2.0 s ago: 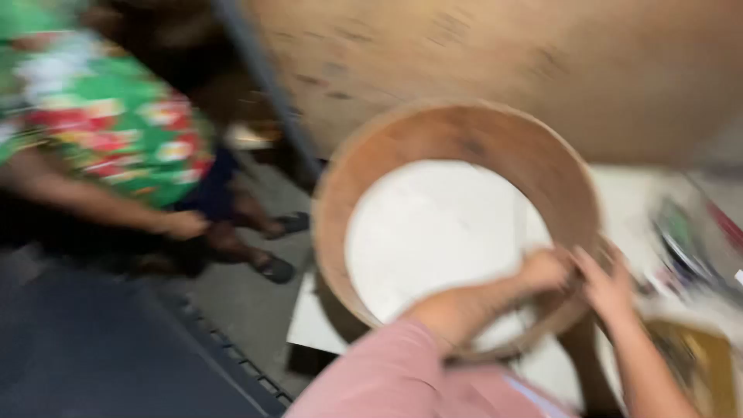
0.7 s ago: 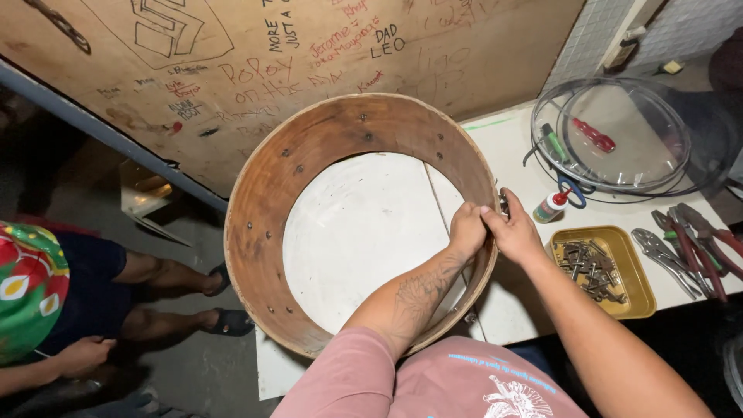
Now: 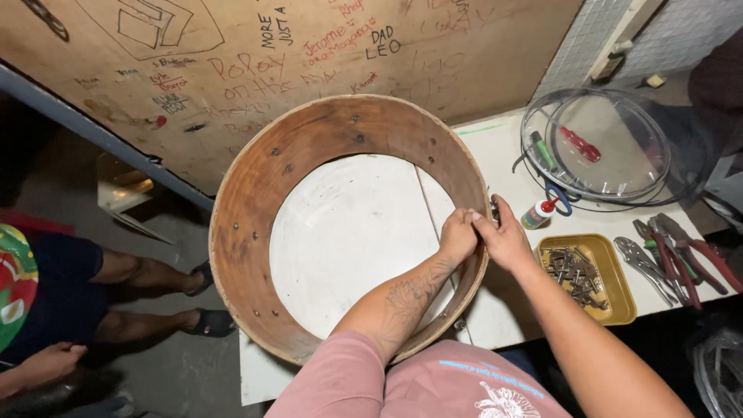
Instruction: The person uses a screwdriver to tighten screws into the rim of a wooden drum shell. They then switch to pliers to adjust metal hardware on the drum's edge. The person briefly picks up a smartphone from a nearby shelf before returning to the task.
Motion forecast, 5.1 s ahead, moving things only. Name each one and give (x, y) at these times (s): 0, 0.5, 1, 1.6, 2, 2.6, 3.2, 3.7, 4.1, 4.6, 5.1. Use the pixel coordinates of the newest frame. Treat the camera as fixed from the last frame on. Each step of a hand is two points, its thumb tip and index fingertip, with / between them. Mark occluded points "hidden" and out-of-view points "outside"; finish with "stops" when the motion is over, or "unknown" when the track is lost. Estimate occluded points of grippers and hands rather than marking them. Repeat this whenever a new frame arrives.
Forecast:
right hand: (473, 216)/(492, 197) (473, 215)/(492, 197) (474, 216)/(494, 199) (487, 211)/(494, 199) (494, 217)/(495, 203) (496, 217)/(497, 202) (492, 218)/(492, 205) (491, 213)/(489, 203) (492, 215)/(491, 204) (495, 218)/(494, 205) (508, 223)/(506, 212)

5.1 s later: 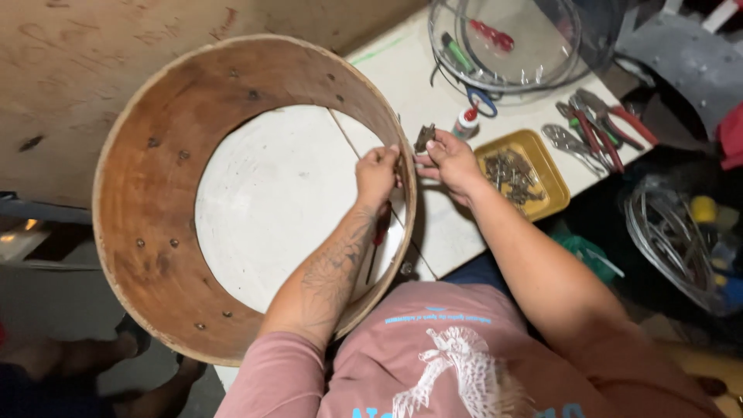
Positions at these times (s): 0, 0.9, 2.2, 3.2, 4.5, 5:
metal drum lug: (425, 138) (486, 181) (463, 195) (479, 192) (484, 202) hidden
small screw with washer: hidden (379, 156) (425, 183) (425, 182) hidden hidden
left hand: (395, 149)/(397, 157) (370, 155)/(373, 152) (414, 182)/(413, 172) (415, 181)/(415, 173) (437, 200)/(442, 192) (385, 225)/(365, 213)
right hand: (431, 144)/(427, 132) (500, 167)/(480, 165) (470, 177)/(457, 174) (482, 185)/(462, 169) (485, 197)/(482, 188) (502, 191)/(513, 171)

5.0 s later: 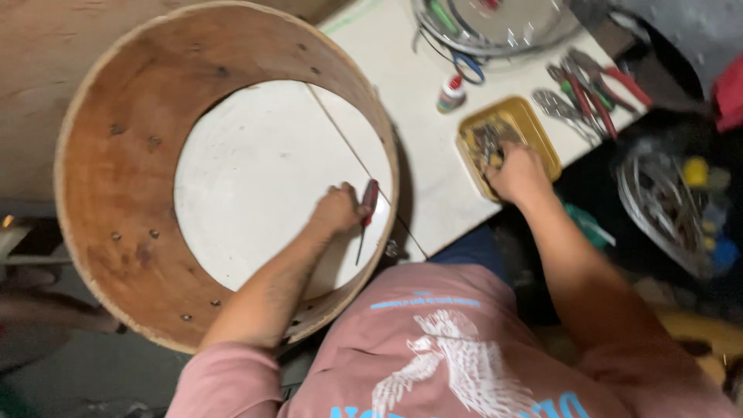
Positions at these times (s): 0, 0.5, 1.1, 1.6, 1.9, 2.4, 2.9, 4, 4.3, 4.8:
wooden drum shell: (226, 176) (231, 193) (243, 187) (232, 204) (236, 202) (237, 198) (238, 193) (240, 185) stops
red and gray screwdriver: (367, 215) (365, 190) (168, 336) (206, 258) (237, 205) (256, 181) (342, 180) (342, 169) stops
left hand: (369, 208)/(349, 196) (373, 208)/(358, 191) (190, 322)/(166, 338) (232, 257)/(200, 234) (234, 202)/(203, 195) (235, 194)/(230, 188) (329, 207)/(336, 176) (324, 186)/(336, 163) (322, 181)/(335, 162) (333, 176)/(338, 160)
right hand: (489, 167)/(500, 146) (363, 107)/(374, 68) (378, 96)/(379, 62) (396, 186)/(417, 137) (384, 123)/(390, 68) (410, 164)/(429, 130) (429, 152)/(421, 128) stops

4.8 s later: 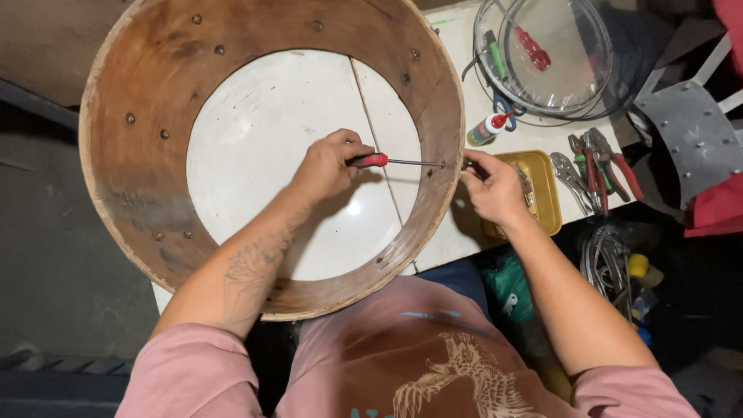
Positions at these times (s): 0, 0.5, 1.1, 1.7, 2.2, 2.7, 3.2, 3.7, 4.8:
wooden drum shell: (272, 143) (293, 139) (331, 139) stops
left hand: (365, 166)/(376, 152) (382, 153)/(367, 144) (348, 129)/(346, 148) (353, 128)/(351, 137) (347, 124)/(353, 144) (348, 121)/(352, 137) (351, 132)/(349, 141) (351, 142)/(355, 142) (347, 118)/(348, 141)

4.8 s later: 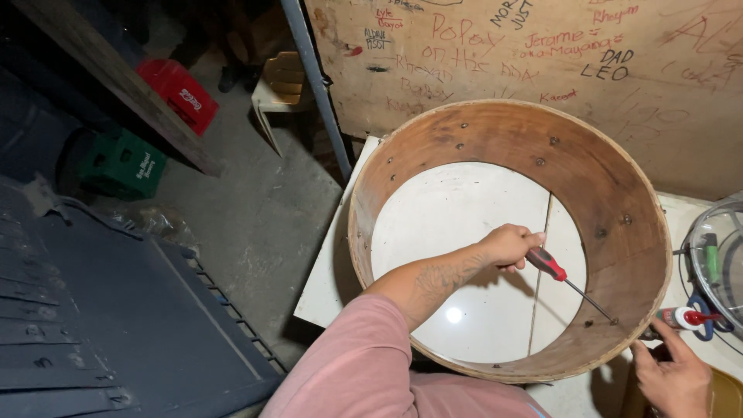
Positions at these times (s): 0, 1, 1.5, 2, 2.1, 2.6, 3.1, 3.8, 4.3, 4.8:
wooden drum shell: (510, 242) (502, 242) (467, 237) (484, 228) (476, 231) (487, 231) (490, 233) (491, 221) stops
red and gray screwdriver: (561, 275) (559, 278) (558, 277) (544, 273) (538, 274) (552, 274) (538, 271) (549, 272) stops
left hand: (545, 235)/(532, 252) (536, 263)/(554, 271) (544, 259)/(543, 257) (530, 238)/(527, 237) (522, 241)/(517, 252) (534, 254)/(537, 244) (528, 236)/(521, 239) (536, 237)/(527, 241) (535, 249)/(532, 245) (539, 243)/(535, 240)

